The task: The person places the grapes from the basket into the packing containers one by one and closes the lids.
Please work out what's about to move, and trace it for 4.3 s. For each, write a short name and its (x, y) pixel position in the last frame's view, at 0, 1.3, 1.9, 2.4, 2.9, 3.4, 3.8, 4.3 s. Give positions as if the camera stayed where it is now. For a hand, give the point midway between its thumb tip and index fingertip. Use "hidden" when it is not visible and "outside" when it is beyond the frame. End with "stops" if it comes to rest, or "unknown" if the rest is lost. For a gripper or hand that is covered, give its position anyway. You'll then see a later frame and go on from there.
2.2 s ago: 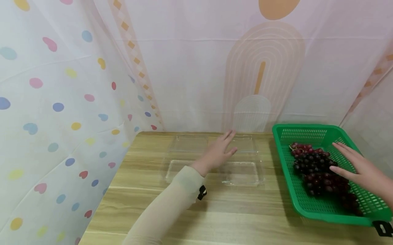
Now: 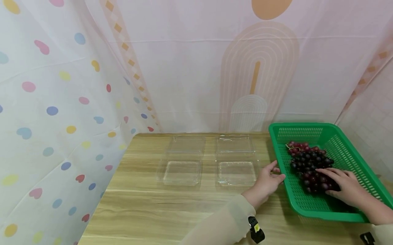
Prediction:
dark red grape bunch: (322, 184) (323, 180) (326, 175) (324, 167) (320, 161) (312, 155) (301, 149) (280, 142)
left hand: (271, 166) (271, 166) (271, 166) (271, 166) (254, 161) (229, 153) (212, 155) (207, 161)
right hand: (309, 179) (309, 175) (316, 168) (318, 161) (315, 154) (306, 146) (294, 141) (272, 136)

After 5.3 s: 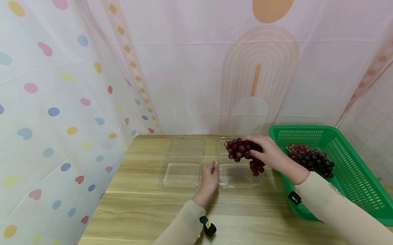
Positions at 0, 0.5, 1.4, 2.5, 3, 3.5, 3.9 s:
dark red grape bunch: (244, 152) (239, 157) (232, 167) (233, 170) (234, 171) (238, 168) (238, 168)
right hand: (236, 145) (229, 150) (220, 159) (222, 165) (221, 163) (236, 138) unknown

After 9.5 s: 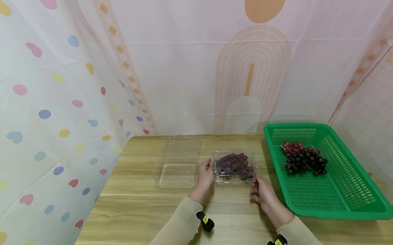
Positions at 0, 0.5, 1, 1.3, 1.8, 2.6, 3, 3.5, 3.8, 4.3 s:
dark red grape bunch: (234, 166) (234, 166) (234, 166) (234, 166) (234, 165) (233, 158) (233, 156) stops
clear plastic clamshell container: (235, 167) (235, 167) (234, 166) (234, 166) (234, 166) (233, 160) (232, 157) stops
left hand: (202, 160) (202, 160) (201, 160) (201, 160) (202, 164) (207, 169) (206, 166) (206, 165) (206, 165) (210, 171)

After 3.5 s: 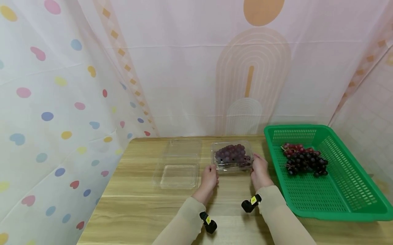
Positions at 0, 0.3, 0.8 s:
right hand: (244, 152) (242, 149) (234, 141)

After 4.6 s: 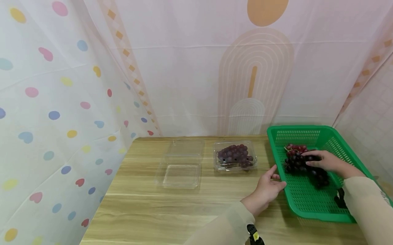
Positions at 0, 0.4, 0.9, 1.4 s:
black grape bunch: (306, 166) (305, 157) (302, 147) (298, 141)
right hand: (292, 158) (292, 150) (291, 143) (288, 139)

